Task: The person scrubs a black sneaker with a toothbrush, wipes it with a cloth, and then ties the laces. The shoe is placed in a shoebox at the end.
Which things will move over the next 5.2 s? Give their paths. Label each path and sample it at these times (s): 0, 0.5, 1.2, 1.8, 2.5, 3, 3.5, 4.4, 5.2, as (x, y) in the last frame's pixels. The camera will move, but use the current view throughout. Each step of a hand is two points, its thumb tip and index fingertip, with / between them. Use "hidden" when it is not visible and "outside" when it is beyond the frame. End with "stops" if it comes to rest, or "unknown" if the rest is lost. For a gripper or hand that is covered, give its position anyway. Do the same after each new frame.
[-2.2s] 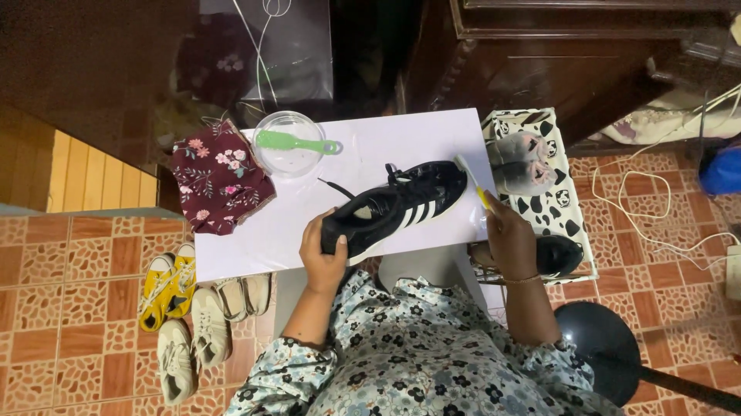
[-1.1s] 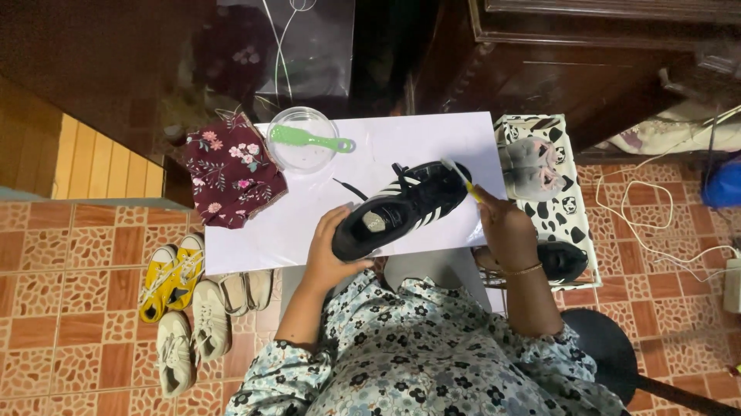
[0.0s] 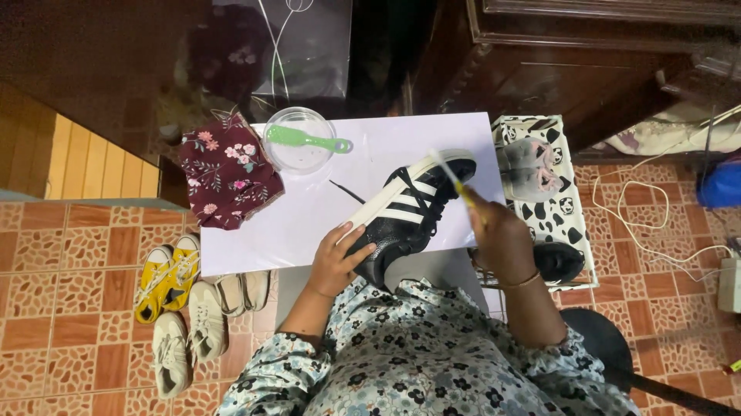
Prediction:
black sneaker with white stripes: (405, 211) (404, 213) (406, 210) (401, 200) (388, 194) (386, 192) (386, 192) (398, 193) (402, 208)
yellow and white toothbrush: (457, 185) (428, 206) (477, 169) (487, 200) (344, 136) (320, 128) (333, 131) stops
maroon floral cloth: (229, 171) (229, 171) (229, 171) (229, 171) (229, 171) (225, 163) (231, 214) (490, 164) (420, 151)
left hand: (362, 251)/(378, 245) (364, 252)/(378, 246) (364, 250)/(377, 244) (366, 245)/(359, 221) (369, 247)/(339, 205) (273, 206)/(236, 163) (235, 250)/(216, 227) (370, 252)/(355, 207) (364, 253)/(375, 234)
right hand: (470, 211)/(463, 190) (448, 231)/(441, 218) (490, 193)/(486, 177) (499, 222)/(494, 202) (366, 148)/(356, 135) (343, 139)/(333, 123) (402, 196)/(399, 172) (472, 162)/(486, 146) (425, 161)/(424, 143)

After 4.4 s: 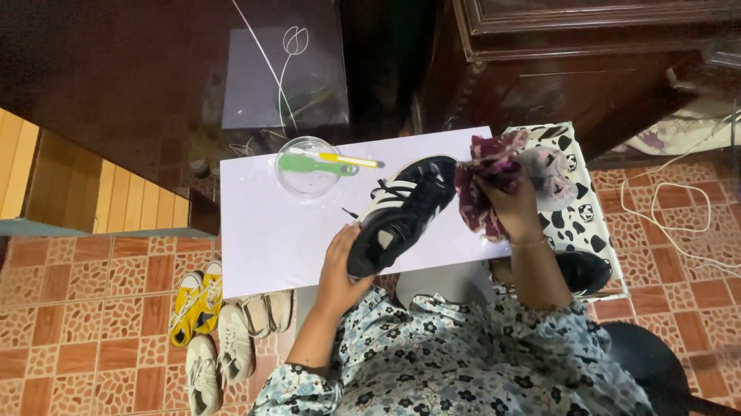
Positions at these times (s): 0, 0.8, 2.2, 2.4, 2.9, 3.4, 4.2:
black sneaker with white stripes: (404, 211) (409, 226) (405, 223) (402, 223) (406, 219) (403, 225) (405, 217)
maroon floral cloth: (489, 179) (422, 170) (483, 163) (449, 171) (450, 212) (421, 202) (499, 204)
left hand: (377, 271)/(360, 228) (372, 272)/(380, 253) (370, 272)/(373, 248) (372, 272)/(371, 246) (375, 272)/(369, 245) (375, 272)/(365, 243) (375, 270)/(358, 234)
right hand: (470, 179)/(484, 162) (428, 179)/(425, 162) (483, 173)/(484, 165) (452, 181)/(462, 156) (458, 212)/(457, 196) (424, 208)/(426, 194) (510, 217)/(509, 208)

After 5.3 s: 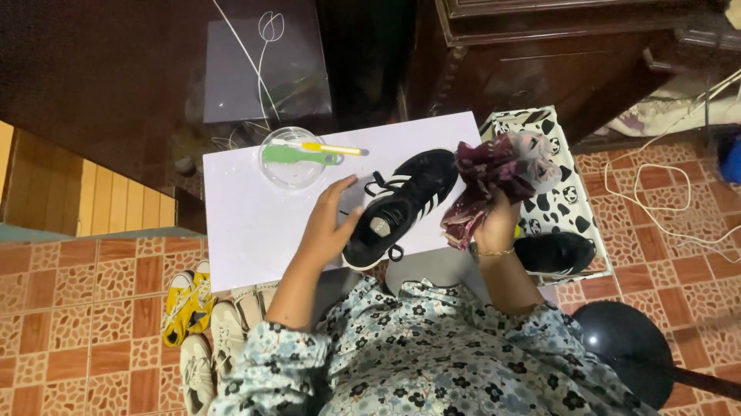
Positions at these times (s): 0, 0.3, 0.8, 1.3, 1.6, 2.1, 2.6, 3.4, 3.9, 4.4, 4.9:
black sneaker with white stripes: (401, 206) (400, 213) (399, 208) (407, 202) (405, 204) (418, 209) (418, 209) (391, 203) (395, 203) (412, 209) (411, 218)
maroon floral cloth: (486, 183) (419, 171) (421, 168) (420, 169) (418, 169) (435, 179) (428, 190) (361, 229) (371, 239) (374, 243) (451, 190)
left hand: (361, 210)/(355, 178) (399, 194)/(394, 186) (400, 197)/(403, 179) (389, 201)/(384, 183) (383, 204)/(377, 192) (401, 157)/(402, 151) (408, 201)/(407, 198) (382, 273)/(329, 223) (388, 254)/(360, 212) (396, 227)/(383, 206) (386, 245)/(361, 216)
right hand: (489, 182)/(500, 170) (424, 180)/(419, 158) (428, 180)/(423, 159) (430, 180)/(424, 158) (429, 181)/(424, 159) (447, 167)/(465, 156) (415, 162)/(444, 131) (356, 246)/(356, 200) (374, 249)/(378, 223) (377, 257)/(372, 230) (448, 183)/(453, 169)

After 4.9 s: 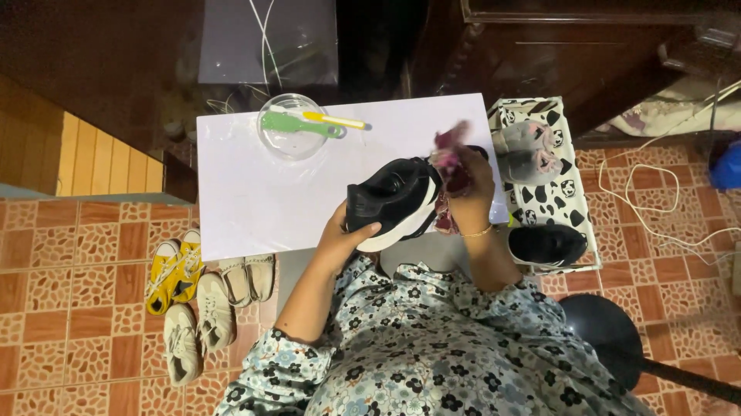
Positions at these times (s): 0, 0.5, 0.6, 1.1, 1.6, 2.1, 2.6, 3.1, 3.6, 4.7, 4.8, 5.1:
black sneaker with white stripes: (411, 196) (415, 189) (416, 191) (433, 208) (436, 196) (414, 197) (412, 181) (410, 183) (410, 183) (411, 175) stops
maroon floral cloth: (453, 171) (496, 170) (497, 171) (424, 211) (398, 220) (463, 155) (510, 151) (367, 208) (233, 217) (228, 157) stops
left hand: (383, 223)/(358, 192) (359, 222)/(354, 204) (355, 218)/(356, 204) (406, 256)/(377, 195) (402, 255)/(371, 192) (378, 221)/(359, 190) (347, 203)/(348, 200) (341, 237)/(330, 195) (234, 224)/(197, 203) (395, 246)/(391, 223) (400, 244)/(396, 224) (406, 206)/(396, 187)
right hand: (450, 164)/(457, 150) (495, 160)/(485, 160) (508, 152)/(485, 157) (416, 234)/(416, 205) (400, 235)/(401, 210) (462, 159)/(466, 139) (501, 144)/(517, 140) (378, 180)/(376, 172) (421, 207)/(394, 177) (437, 178)/(433, 161) (437, 169)/(427, 156) (436, 175)/(429, 163)

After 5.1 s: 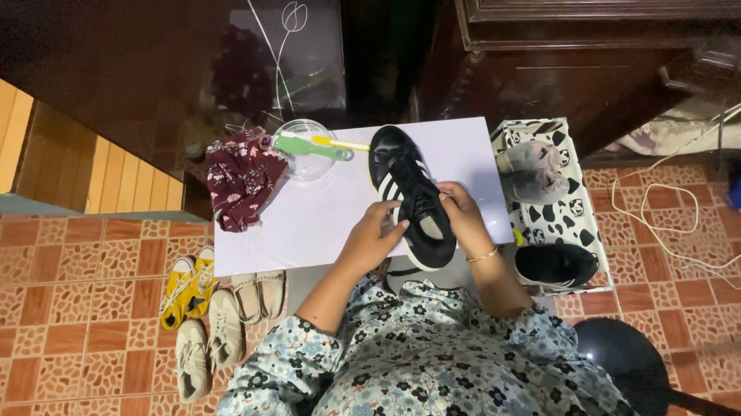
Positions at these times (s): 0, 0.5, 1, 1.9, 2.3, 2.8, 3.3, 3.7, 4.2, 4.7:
left hand: (409, 223)/(400, 205) (417, 199)/(417, 192) (346, 232)/(346, 226) (358, 217)/(368, 209) (410, 208)/(399, 195) (399, 200)/(399, 200) stops
right hand: (440, 194)/(433, 183) (437, 198)/(435, 188) (493, 197)/(489, 182) (638, 172)/(618, 185) (458, 159)/(455, 168) (416, 186)/(412, 188) (412, 202)/(412, 195) (410, 204)/(410, 199) (408, 205)/(408, 198) (404, 210)/(408, 201)

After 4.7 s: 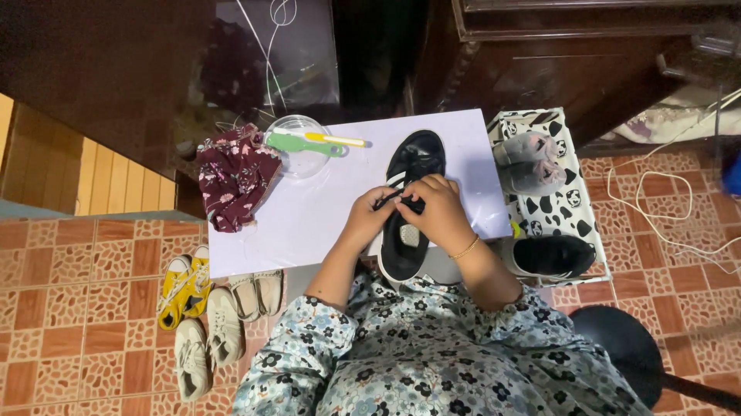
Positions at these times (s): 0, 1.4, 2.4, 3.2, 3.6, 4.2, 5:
left hand: (397, 199)/(400, 195) (367, 198)/(370, 200) (317, 202)/(319, 213) (116, 287)/(144, 303) (112, 271)/(143, 271) (420, 196)/(426, 187) (418, 196)/(418, 195)
right hand: (403, 209)/(407, 199) (401, 211)/(404, 197) (401, 212)/(407, 197) (404, 213)/(407, 200) (402, 216)/(400, 192) (425, 202)/(432, 192) (438, 188)/(436, 191)

